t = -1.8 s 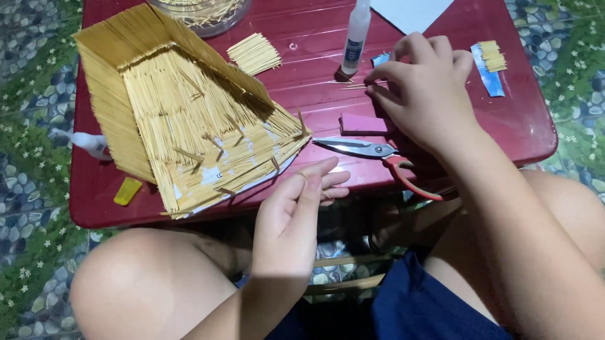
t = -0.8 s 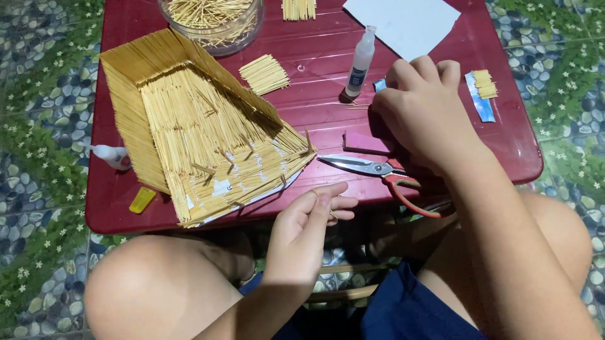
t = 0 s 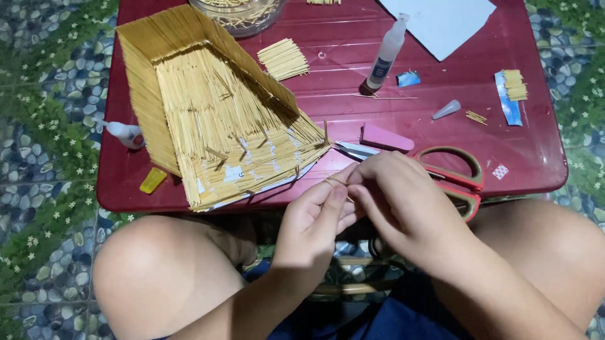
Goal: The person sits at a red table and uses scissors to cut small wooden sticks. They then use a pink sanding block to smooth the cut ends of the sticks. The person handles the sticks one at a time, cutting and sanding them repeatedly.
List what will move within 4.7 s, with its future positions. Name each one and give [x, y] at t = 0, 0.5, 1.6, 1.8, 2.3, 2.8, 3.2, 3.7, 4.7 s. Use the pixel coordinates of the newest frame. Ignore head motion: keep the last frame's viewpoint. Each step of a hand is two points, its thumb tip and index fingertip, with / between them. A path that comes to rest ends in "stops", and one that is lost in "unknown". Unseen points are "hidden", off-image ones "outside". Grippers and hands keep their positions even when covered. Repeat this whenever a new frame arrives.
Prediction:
red-handled scissors: [437, 176] [437, 176] [437, 176] [407, 171] [441, 182] [407, 235] [404, 239] [397, 237] [396, 248]
thin wooden stick: [346, 196] [330, 186] [339, 202] [339, 203] [348, 224] [349, 232] [356, 221] [350, 216] [348, 222]
thin wooden stick: [350, 199] [332, 188] [340, 203] [339, 204] [349, 225] [350, 233] [358, 220] [351, 216] [349, 222]
left hand: [343, 188]/[360, 167] [335, 185]/[359, 173] [342, 192]/[365, 187] [342, 194]/[366, 189] [356, 219]/[383, 220] [360, 232]/[386, 239] [356, 229]/[381, 247] [353, 225]/[372, 247] [351, 230]/[364, 253]
right hand: [354, 189]/[354, 188] [349, 212]/[350, 201] [423, 169]/[427, 144] [431, 198]/[437, 166] [454, 210]/[455, 189] [409, 278]/[412, 254] [401, 268]/[419, 262] [388, 261]/[405, 263] [373, 263]/[417, 278]

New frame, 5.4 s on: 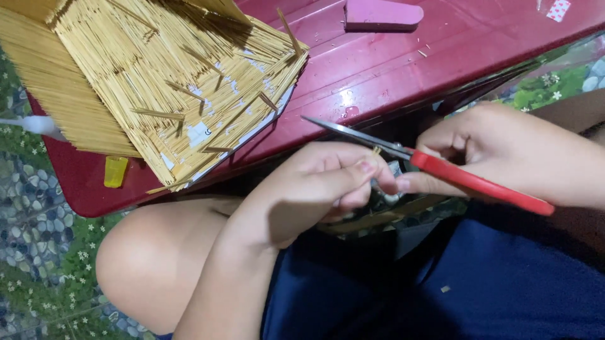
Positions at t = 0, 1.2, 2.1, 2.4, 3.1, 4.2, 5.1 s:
red-handled scissors: [422, 161] [429, 108] [462, 125] [415, 172] [502, 79] [509, 62] [502, 62]
thin wooden stick: [373, 157] [390, 163] [311, 103] [334, 120] [366, 132] [372, 116] [369, 116]
thin wooden stick: [375, 156] [392, 163] [316, 105] [340, 119] [371, 131] [376, 116] [373, 116]
left hand: [375, 164]/[388, 192] [410, 170]/[423, 179] [310, 104]/[309, 91] [334, 122]/[344, 108] [376, 134]/[386, 120] [360, 120]/[342, 130] [361, 121]/[335, 123]
right hand: [396, 194]/[462, 180] [391, 152]/[409, 136] [437, 167]/[418, 185] [379, 190]/[380, 223] [406, 120]/[397, 124] [408, 114]/[433, 115] [407, 115]/[436, 110]

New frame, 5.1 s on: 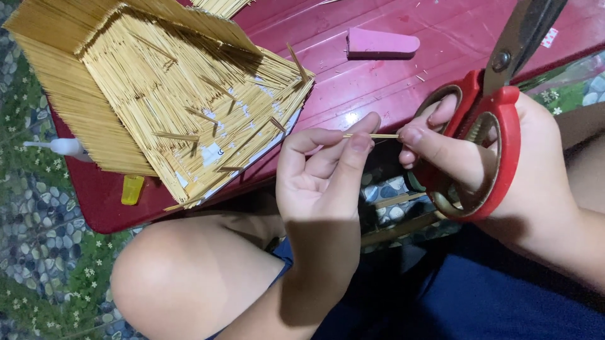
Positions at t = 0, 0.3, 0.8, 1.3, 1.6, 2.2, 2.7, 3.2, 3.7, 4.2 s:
red-handled scissors: [493, 87] [492, 89] [496, 78] [442, 122] [466, 112] [460, 145] [444, 153] [423, 152] [443, 94] [438, 72]
thin wooden stick: [372, 136] [373, 136] [378, 135] [405, 171] [401, 157] [368, 145] [373, 150] [368, 147] [348, 135] [378, 156]
thin wooden stick: [375, 136] [377, 137] [380, 133] [407, 170] [404, 153] [369, 141] [375, 147] [370, 144] [349, 132] [379, 155]
left hand: [364, 141]/[340, 143] [366, 142]/[341, 142] [384, 146]/[357, 126] [403, 178]/[419, 175] [403, 168]/[411, 174] [371, 155]/[387, 160] [373, 161]/[391, 164] [363, 160]/[385, 169] [351, 145]/[374, 146] [385, 149]/[408, 158]
right hand: [407, 134]/[434, 129] [407, 135]/[436, 130] [406, 128]/[436, 121] [420, 163]/[448, 151] [451, 160]/[452, 134] [468, 197]/[454, 173] [442, 198]/[459, 178] [402, 186]/[467, 175] [448, 121]/[477, 99] [452, 89]/[455, 55]

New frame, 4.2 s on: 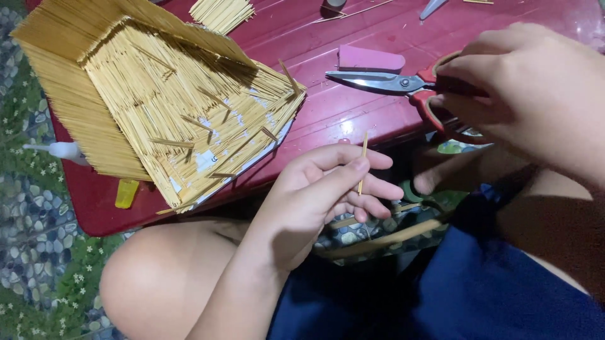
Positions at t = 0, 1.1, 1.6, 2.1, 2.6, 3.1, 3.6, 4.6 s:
red-handled scissors: [422, 87] [393, 86] stops
thin wooden stick: [363, 164] [358, 148] [358, 113] [337, 106] stops
thin wooden stick: [363, 162] [385, 118] [400, 84] [371, 125] [355, 131] [359, 129] [355, 133] [357, 138]
left hand: [368, 157]/[391, 166] [356, 159]/[373, 168] [327, 140]/[345, 91] [350, 140]/[359, 128] [340, 145]/[344, 130] [340, 141]/[346, 132] [333, 146]/[341, 140] [336, 148]/[345, 144]
right hand: [434, 103]/[437, 72] [399, 90]/[405, 72] [419, 61]/[430, 58] [379, 125]/[384, 128] [371, 130]/[375, 125] [372, 126]/[382, 131] [372, 138]/[378, 136] [374, 136]/[376, 133]

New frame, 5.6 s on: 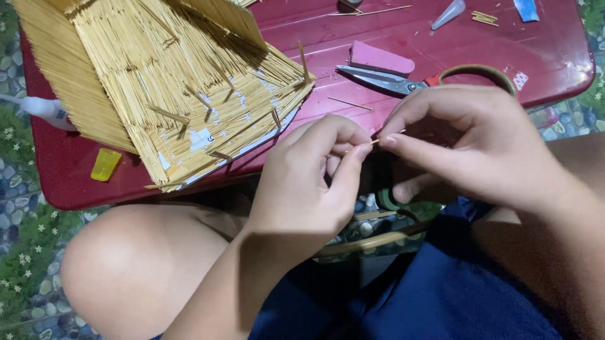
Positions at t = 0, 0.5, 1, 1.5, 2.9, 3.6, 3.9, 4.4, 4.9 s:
pink sanding block: [381, 59] [381, 59] [381, 59] [381, 59] [381, 59] [371, 51] [370, 104] [363, 102] [374, 91]
thin wooden stick: [374, 142] [367, 136] [383, 150] [384, 109] [365, 127] [368, 129] [364, 128] [360, 126] [355, 124]
left hand: [361, 152]/[367, 152] [356, 143]/[359, 147] [365, 155]/[368, 159] [356, 131]/[355, 130] [370, 138]/[367, 134] [370, 138]/[367, 135] [365, 137]/[366, 131] [351, 134]/[358, 129] [351, 134]/[356, 128]
right hand: [386, 143]/[383, 142] [374, 148]/[380, 154] [393, 149]/[405, 145] [394, 111]/[394, 114] [373, 147]/[381, 153] [380, 58]/[375, 41] [380, 117]/[369, 86] [377, 115]/[357, 87] [386, 106]/[374, 76]

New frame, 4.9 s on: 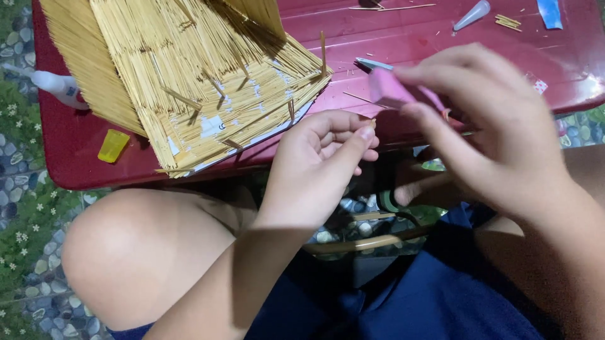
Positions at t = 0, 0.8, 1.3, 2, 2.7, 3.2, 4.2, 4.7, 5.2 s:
pink sanding block: [397, 90] [401, 83] [391, 105] [403, 132] [400, 145] [386, 133] [445, 49] [451, 50] [451, 50]
left hand: [367, 132]/[373, 127] [367, 135]/[371, 129] [362, 138]/[369, 135] [357, 144]/[369, 130] [372, 157]/[386, 149] [376, 136]/[380, 144] [363, 130]/[368, 124] [373, 131]/[373, 124] [386, 141]/[387, 138]
right hand: [410, 105]/[399, 74] [419, 93]/[410, 65] [419, 113]/[399, 83] [434, 132]/[406, 109] [425, 143]/[392, 122] [412, 135]/[384, 113] [452, 62]/[460, 32] [406, 110]/[409, 87] [399, 130]/[404, 131]

